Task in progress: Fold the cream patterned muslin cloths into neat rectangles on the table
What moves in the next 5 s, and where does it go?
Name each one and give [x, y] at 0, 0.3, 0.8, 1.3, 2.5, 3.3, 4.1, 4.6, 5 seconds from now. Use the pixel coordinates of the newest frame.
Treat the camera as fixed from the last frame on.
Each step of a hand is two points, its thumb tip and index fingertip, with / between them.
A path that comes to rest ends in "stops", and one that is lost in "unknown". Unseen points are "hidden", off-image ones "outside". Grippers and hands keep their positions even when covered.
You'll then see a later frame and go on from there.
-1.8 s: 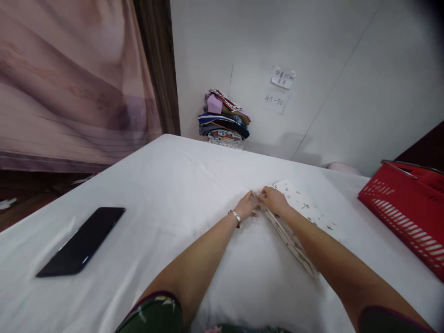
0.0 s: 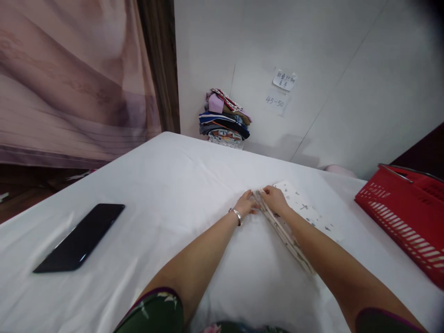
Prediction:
cream patterned muslin cloth: [297, 213] [296, 212] [295, 214] [297, 213] [296, 214] [296, 216] [283, 223] [288, 217] [288, 214]
left hand: [260, 201]/[250, 188] [260, 201]/[251, 188] [259, 202]/[250, 187] [250, 202]/[251, 191] [250, 208]/[258, 198] [250, 207]/[256, 195] [263, 208]/[262, 200] [260, 210]/[263, 200] [259, 211]/[263, 199]
right hand: [263, 193]/[262, 195] [259, 194]/[257, 195] [255, 196]/[257, 196] [262, 193]/[261, 193] [278, 236]/[275, 217] [259, 209]/[260, 195] [275, 188]/[277, 181] [299, 207]/[300, 199] [313, 223]/[312, 214]

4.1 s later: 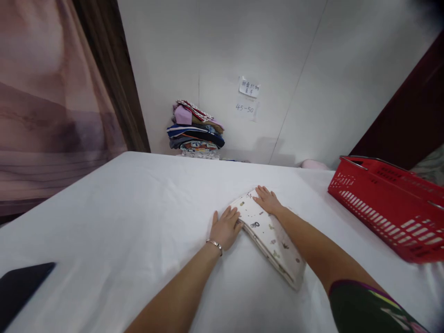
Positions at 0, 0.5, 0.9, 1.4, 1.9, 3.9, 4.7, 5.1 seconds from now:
cream patterned muslin cloth: [267, 234] [271, 226] [271, 224] [276, 226] [277, 223] [279, 230] [268, 217] [252, 224]
left hand: [242, 224]/[241, 214] [240, 226]/[242, 214] [239, 227]/[242, 213] [251, 234]/[258, 223] [258, 246]/[267, 240] [244, 204]/[234, 202] [242, 181]/[240, 180] unknown
right hand: [254, 197]/[255, 189] [280, 214]/[280, 204] [294, 228]/[293, 218] [310, 274]/[301, 256] [301, 284]/[290, 270] [302, 223]/[299, 220] [296, 226]/[289, 226] [283, 237]/[276, 236]

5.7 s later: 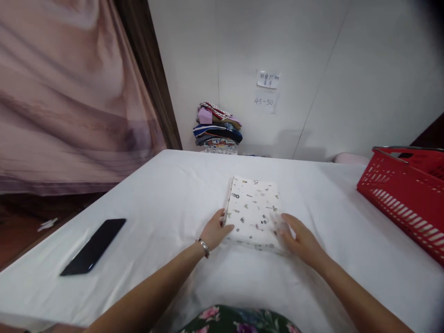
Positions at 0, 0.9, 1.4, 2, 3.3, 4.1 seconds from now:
cream patterned muslin cloth: [254, 211] [253, 209] [252, 220] stops
left hand: [231, 225]/[226, 210] [225, 231]/[221, 235] [232, 225]/[227, 229] [231, 225]/[228, 233] [228, 223]/[231, 224] [228, 224]/[229, 224]
right hand: [281, 233]/[281, 217] [256, 247]/[247, 233] [237, 192]/[238, 195] [234, 184]/[236, 188] stops

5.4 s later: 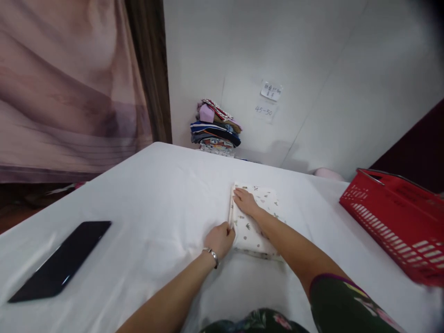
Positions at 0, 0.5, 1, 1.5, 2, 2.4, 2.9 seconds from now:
cream patterned muslin cloth: [255, 226] [258, 220] [261, 220] [268, 225] stops
left hand: [230, 230]/[230, 236] [229, 227]/[228, 222] [236, 217]/[226, 213] [248, 226]/[241, 231] [262, 226]/[256, 211] [262, 230]/[256, 214] unknown
right hand: [235, 197]/[233, 192] [261, 202]/[260, 195] [282, 221]/[280, 220] [288, 223]/[285, 219] [296, 226]/[295, 219] [314, 269]/[310, 244] [311, 260]/[307, 241]

